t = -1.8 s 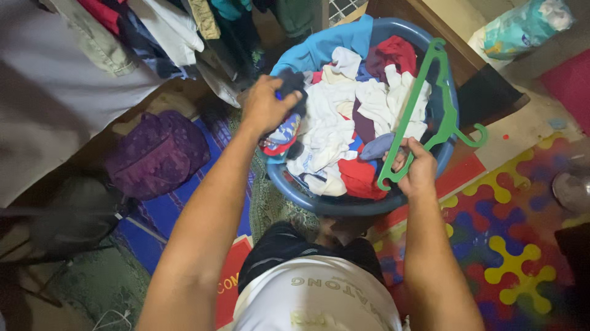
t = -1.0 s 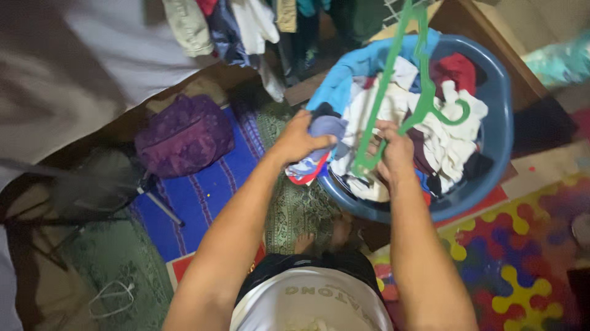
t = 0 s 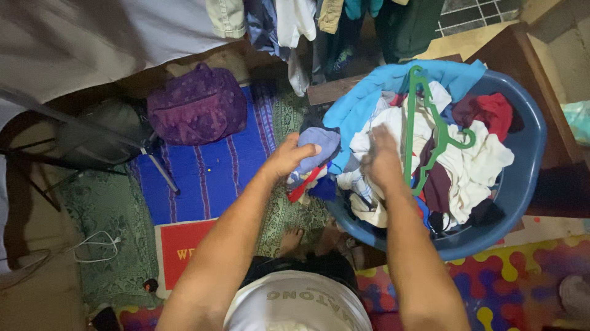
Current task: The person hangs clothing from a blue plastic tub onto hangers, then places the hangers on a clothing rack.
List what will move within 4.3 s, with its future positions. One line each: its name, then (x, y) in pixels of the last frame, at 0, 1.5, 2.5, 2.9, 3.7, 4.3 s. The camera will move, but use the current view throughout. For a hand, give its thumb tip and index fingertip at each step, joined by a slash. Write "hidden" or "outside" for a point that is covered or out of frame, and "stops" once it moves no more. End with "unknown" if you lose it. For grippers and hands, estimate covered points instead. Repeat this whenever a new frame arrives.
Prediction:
bundle of small multicolored clothes: (313, 164) (309, 167) (344, 166) (356, 156) (369, 152) (362, 146)
left hand: (316, 150)/(314, 146) (304, 141)/(316, 138) (357, 164)/(361, 135) (358, 152)/(363, 140) (371, 144)/(375, 131) (359, 139)/(363, 127)
right hand: (368, 155)/(375, 128) (388, 166)/(406, 141) (358, 170)/(374, 129) (475, 173)/(491, 157) (475, 172)/(489, 176) (451, 180)/(448, 181)

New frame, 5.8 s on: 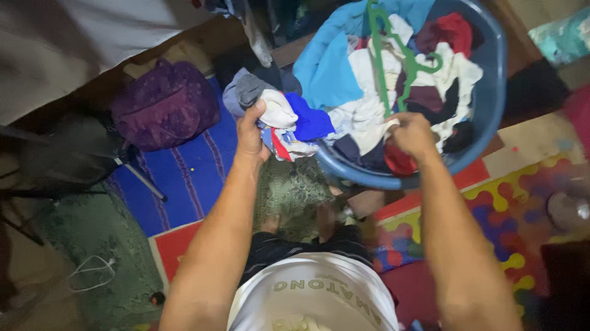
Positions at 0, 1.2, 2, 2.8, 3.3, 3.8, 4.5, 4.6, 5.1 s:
bundle of small multicolored clothes: (275, 116) (283, 185) (317, 181) hidden hidden hidden hidden hidden hidden
left hand: (261, 104)/(272, 98) (273, 194)/(282, 182) (319, 189)/(315, 184) (313, 188)/(312, 176) (322, 190)/(323, 178) (321, 190)/(320, 192) (348, 171)/(357, 169) (345, 156)/(353, 150) (309, 109)/(310, 109)
right hand: (391, 127)/(386, 122) (276, 211)/(304, 187) (332, 186)/(342, 179) (317, 204)/(326, 192) (322, 196)/(328, 192) (320, 211)/(332, 198) (348, 180)/(353, 174) (349, 168)/(355, 161) (352, 141)/(361, 132)

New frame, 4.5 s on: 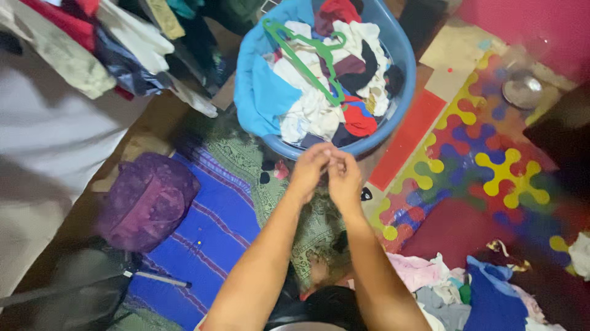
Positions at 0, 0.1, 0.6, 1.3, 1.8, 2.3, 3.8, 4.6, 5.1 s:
green plastic hanger: (312, 57) (312, 57) (312, 57) (342, 21) (393, 0) outside (334, 29) (362, 29) outside
white shirt: (306, 90) (306, 90) (306, 90) (306, 90) (321, 116) (342, 64) (311, 108) (301, 70) (316, 65)
left hand: (328, 154)/(334, 148) (318, 142)/(322, 135) (267, 123)/(268, 124) (320, 108)/(319, 95) (327, 99)/(324, 89) outside/(341, 2) (289, 118)/(285, 111) outside outside
right hand: (332, 161)/(334, 154) (327, 151)/(328, 142) (318, 129)/(321, 118) (343, 99)/(373, 82) (373, 91)/(379, 97) (376, 72)/(361, 66) (336, 117)/(355, 107) (390, 78)/(411, 87) (400, 44)/(423, 62)

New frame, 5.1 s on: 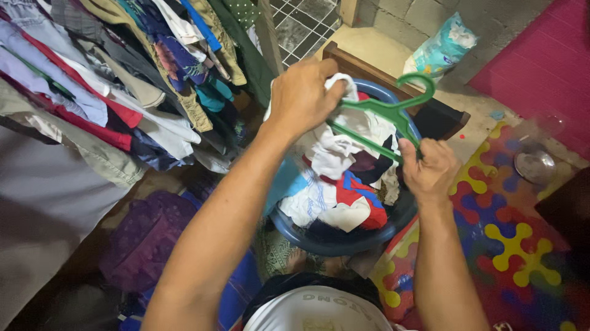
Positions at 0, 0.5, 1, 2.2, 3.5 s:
green plastic hanger: (376, 121) (366, 93) (349, 103) (318, 109) (262, 127)
white shirt: (327, 133) (315, 116) (301, 122) (312, 153) (276, 149)
left hand: (344, 84)/(332, 79) (356, 72)/(334, 49) (341, 84)/(297, 15) (303, 124)/(306, 90) (286, 126)/(278, 115)
right hand: (400, 141)/(420, 158) (393, 107)/(444, 93) (333, 116)/(333, 111) (330, 99)/(330, 95) (316, 118)/(316, 96)

